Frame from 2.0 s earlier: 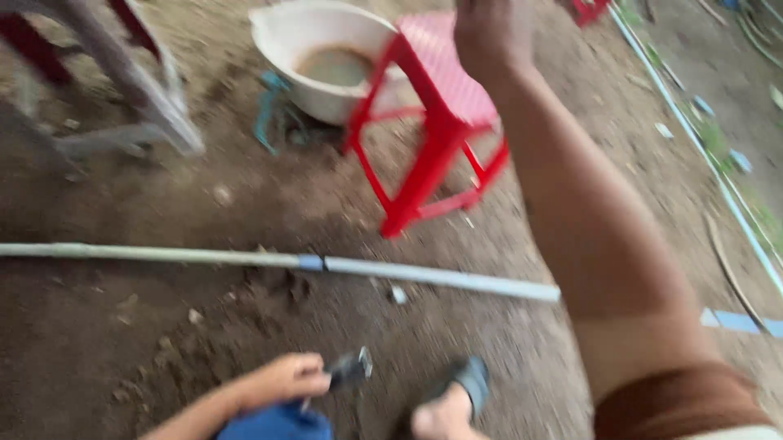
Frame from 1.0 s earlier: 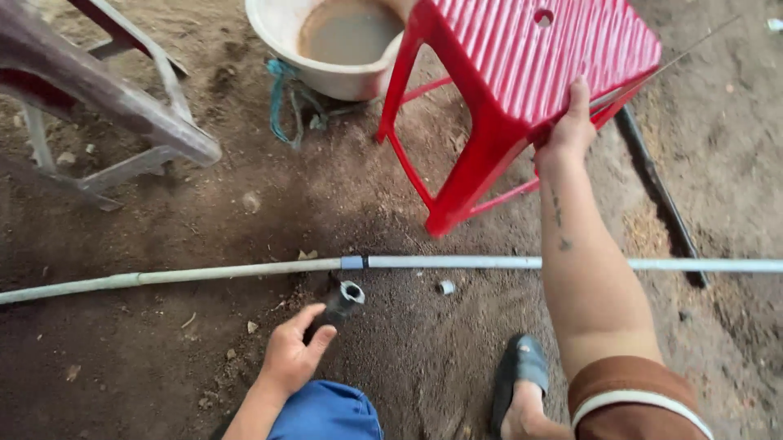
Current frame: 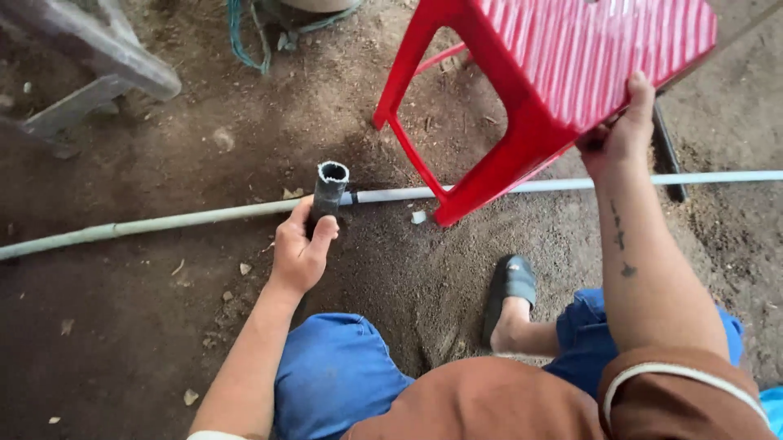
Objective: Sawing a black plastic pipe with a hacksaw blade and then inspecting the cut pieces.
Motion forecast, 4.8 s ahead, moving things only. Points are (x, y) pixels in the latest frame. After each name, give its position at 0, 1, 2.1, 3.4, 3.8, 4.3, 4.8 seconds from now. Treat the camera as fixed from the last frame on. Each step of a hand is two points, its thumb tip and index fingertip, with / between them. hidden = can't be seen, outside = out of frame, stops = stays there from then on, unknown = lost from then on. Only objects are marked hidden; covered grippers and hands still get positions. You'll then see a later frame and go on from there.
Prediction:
red plastic stool: (544, 86) (519, 117) (458, 139) (470, 105) (479, 66) (489, 41) (510, 29)
long black plastic pipe: (327, 202) (319, 268) (347, 276) (380, 162) (428, 117) (302, 230) (335, 222)
hacksaw blade with black grip: (716, 49) (667, 59) hidden (598, 56) (624, 18) outside (609, 48)
left hand: (333, 221)/(333, 205) (329, 282)/(328, 275) (360, 290)/(357, 277) (383, 173)/(375, 183) (432, 141)/(411, 143) (417, 137)/(412, 143) (478, 136)/(441, 145)
right hand: (629, 76)/(606, 77) (633, 53)/(597, 49) (546, 61)/(530, 77) (555, 77)/(525, 74) (549, 70)/(526, 82) (527, 77)/(518, 95) (560, 78)/(543, 98)

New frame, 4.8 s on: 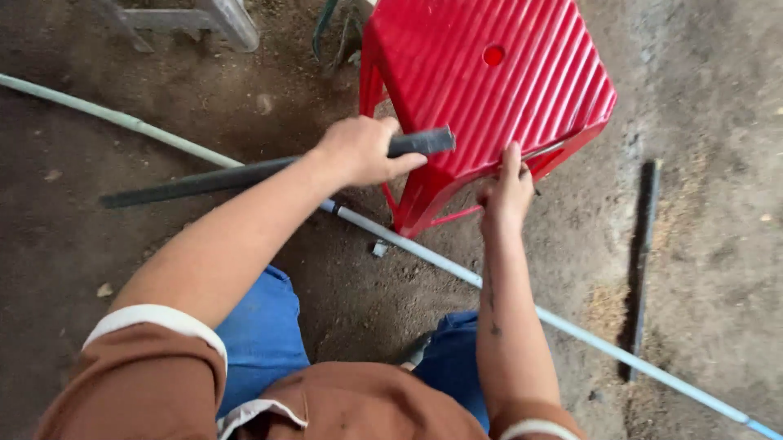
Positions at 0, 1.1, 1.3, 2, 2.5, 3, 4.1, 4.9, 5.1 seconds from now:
red plastic stool: (480, 95) (459, 113) stops
long black plastic pipe: (263, 172) (241, 174) (243, 175) (250, 169) (251, 161) (247, 161) (240, 149) stops
hacksaw blade with black grip: (563, 145) (438, 133) (438, 138) (437, 112) (441, 127) (439, 153) (437, 122) (437, 139) (437, 124)
left hand: (412, 160)/(383, 158) (393, 161)/(390, 150) (392, 161)/(392, 153) (383, 163)/(391, 159) stops
right hand: (514, 153)/(503, 169) (437, 245)/(443, 226) (438, 252)/(443, 233) (438, 219)/(444, 208) (437, 246)/(443, 226) (437, 260)/(441, 240) (436, 247)/(437, 229) (432, 254)/(437, 238) (433, 238)/(438, 227)

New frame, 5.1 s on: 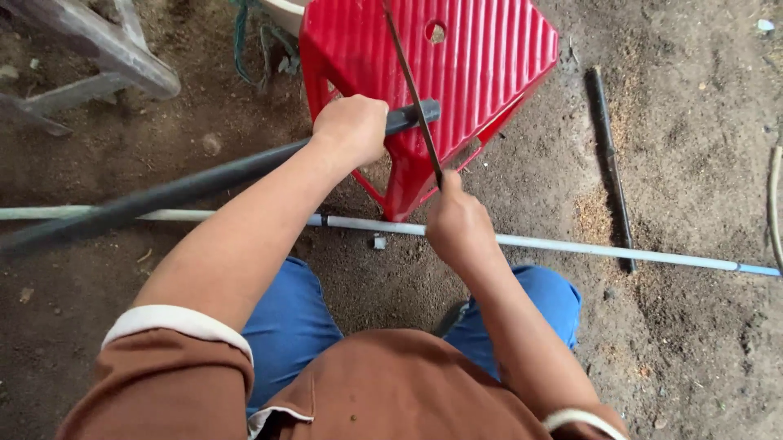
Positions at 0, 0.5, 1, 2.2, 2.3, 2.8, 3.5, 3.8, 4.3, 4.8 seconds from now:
hacksaw blade with black grip: (412, 92) (408, 78) (424, 119) (422, 121) (426, 119) (413, 91) (425, 110) (423, 116) (429, 139) (424, 111)
right hand: (442, 206)/(442, 194) (432, 206)/(441, 183) (446, 218)/(448, 211) (448, 227)/(448, 207) (450, 233)/(451, 217) (439, 204)/(441, 188) (450, 215)/(447, 204) (447, 219)/(445, 209) (455, 240)/(452, 222) (449, 214)/(448, 201)

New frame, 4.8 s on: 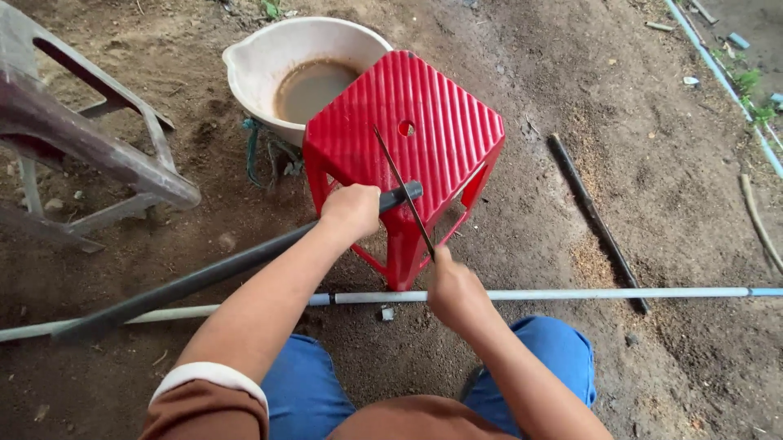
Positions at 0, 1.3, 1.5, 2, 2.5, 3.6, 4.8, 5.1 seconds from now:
long black plastic pipe: (240, 262) (243, 267) (236, 263) (263, 326) (259, 346) (235, 340) (234, 328) (225, 341)
hacksaw blade with black grip: (404, 191) (406, 200) (407, 197) (388, 226) (390, 249) (376, 232) (355, 234) (325, 222)
left hand: (366, 218)/(367, 217) (362, 219)/(365, 217) (362, 218)/(363, 213) (377, 237)/(367, 224) (366, 247)/(356, 241) (353, 266)/(343, 259) (341, 262)/(340, 262) (326, 257)/(320, 253)
right hand: (439, 274)/(436, 263) (437, 291)/(434, 279) (445, 283)/(441, 276) (436, 295)/(434, 281) (431, 301)/(427, 292) (423, 307)/(419, 292) (384, 276)/(384, 277) (383, 283)/(384, 284)

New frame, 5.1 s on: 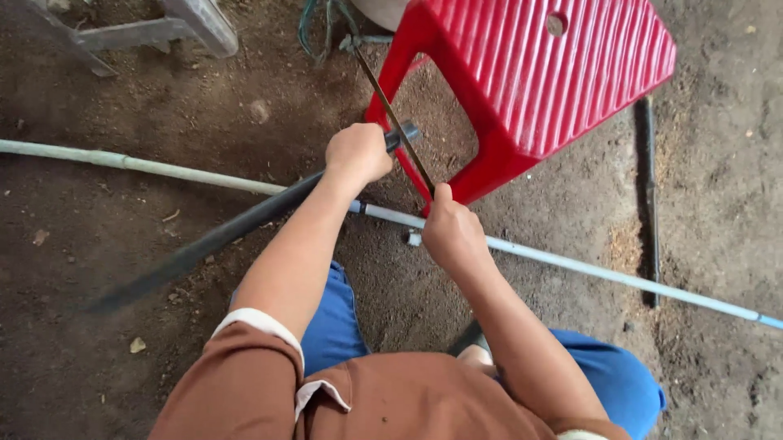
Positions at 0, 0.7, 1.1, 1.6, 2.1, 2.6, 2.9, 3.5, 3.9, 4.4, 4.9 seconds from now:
long black plastic pipe: (254, 218) (251, 205) (254, 206) (249, 210) (248, 199) (260, 194) (262, 192) (287, 207) (321, 195) (323, 201) (290, 200)
hacksaw blade with black grip: (395, 123) (402, 140) (403, 135) (401, 136) (409, 114) (406, 140) (403, 110) (451, 64) (531, 77) (486, 80) (425, 105)
left hand: (379, 163)/(371, 157) (371, 155)/(365, 147) (380, 154)/(372, 147) (374, 158)/(370, 152) (394, 170)/(390, 165) (381, 158)/(375, 152) (395, 163)/(390, 164) (391, 148)/(380, 146) (428, 158)/(418, 149) (442, 166)/(424, 156) (415, 162)/(403, 154)
right hand: (438, 211)/(436, 211) (439, 220)/(436, 219) (440, 213)/(437, 215) (441, 223)/(439, 222) (440, 195)/(437, 197) (435, 202)/(431, 204) (434, 184)/(430, 186) (468, 194)/(466, 184) (507, 214)/(500, 197) (483, 218)/(482, 199) (461, 217)/(456, 198)

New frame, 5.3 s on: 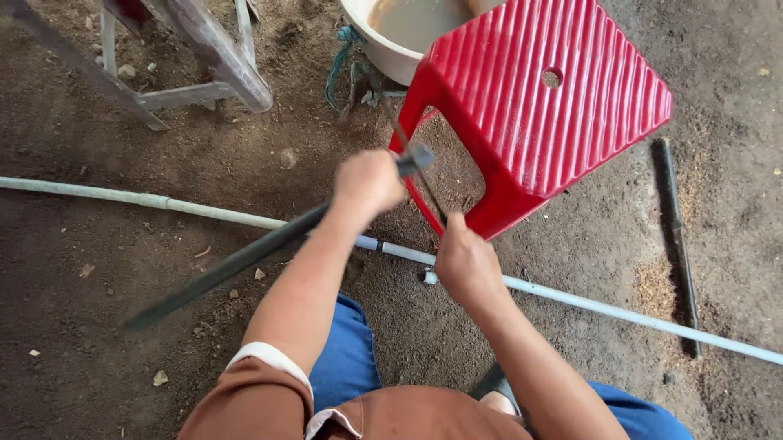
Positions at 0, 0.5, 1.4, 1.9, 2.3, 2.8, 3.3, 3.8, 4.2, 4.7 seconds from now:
hacksaw blade with black grip: (411, 154) (402, 167) (406, 174) (404, 169) (408, 172) (419, 157) (394, 165) (426, 175) (409, 167) hidden
left hand: (391, 183)/(385, 177) (389, 185)/(379, 183) (383, 193)/(379, 188) (386, 193)/(384, 187) (393, 192)/(390, 186) (401, 197)/(397, 191) (379, 186)/(374, 183) (398, 198)/(392, 197) (390, 180)/(382, 177) (385, 182)/(376, 179)
right hand: (449, 232)/(447, 232) (444, 239)/(441, 246) (450, 252)/(448, 250) (444, 244)/(445, 243) (447, 243)/(447, 244) (446, 227)/(443, 231) (442, 237)/(441, 237) (440, 224)/(439, 225) (442, 227)/(442, 225) (427, 219)/(428, 208)

